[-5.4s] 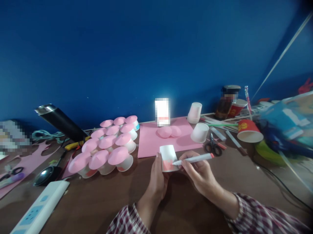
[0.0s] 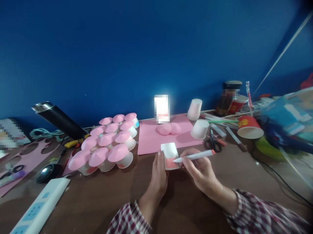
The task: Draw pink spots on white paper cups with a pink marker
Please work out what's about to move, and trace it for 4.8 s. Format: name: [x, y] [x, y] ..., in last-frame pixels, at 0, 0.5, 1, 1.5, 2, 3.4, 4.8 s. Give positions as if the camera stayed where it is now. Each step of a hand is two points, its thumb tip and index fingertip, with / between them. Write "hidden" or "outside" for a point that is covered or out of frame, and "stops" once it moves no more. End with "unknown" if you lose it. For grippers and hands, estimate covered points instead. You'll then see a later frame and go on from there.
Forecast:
white paper cup with pink patch: [170, 156] [171, 156] [168, 154] [168, 155] hidden [165, 151] [166, 154]
white marker with pink end: [194, 156] [196, 155] [193, 155] [192, 155] [196, 147] [184, 155] [182, 160]
left hand: [163, 157]/[167, 153] [164, 157]/[167, 152] [159, 148]/[170, 150] [158, 148]/[169, 149] unknown
right hand: [183, 156]/[182, 161] [184, 154]/[183, 158] [182, 157]/[182, 161] [181, 156]/[181, 160] [190, 144]/[189, 151] [182, 156]/[176, 148] [181, 167]/[173, 154]

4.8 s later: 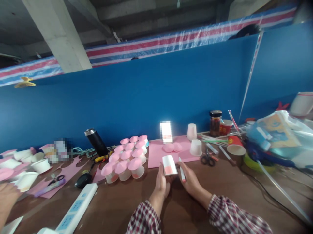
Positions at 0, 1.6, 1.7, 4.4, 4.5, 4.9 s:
white paper cup with pink patch: [169, 165] [173, 171] [173, 171] hidden hidden [171, 168]
right hand: [182, 177]/[174, 166] [178, 171]/[176, 168] [178, 171]/[176, 168] [176, 165]/[173, 168] stops

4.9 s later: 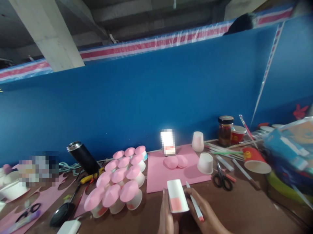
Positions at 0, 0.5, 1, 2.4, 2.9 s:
white paper cup with pink patch: [177, 196] [178, 196] [177, 193] [170, 181] [171, 180]
white marker with pink end: [195, 202] [195, 202] [195, 200] [188, 188] [189, 187]
left hand: [167, 187]/[176, 185] [166, 191]/[173, 185] [167, 187]/[177, 182] [160, 174]/[175, 172] [160, 174]/[174, 174]
right hand: [185, 198]/[181, 200] [185, 200]/[181, 198] [187, 201]/[182, 194] [180, 188]/[177, 180] [182, 186]/[177, 180]

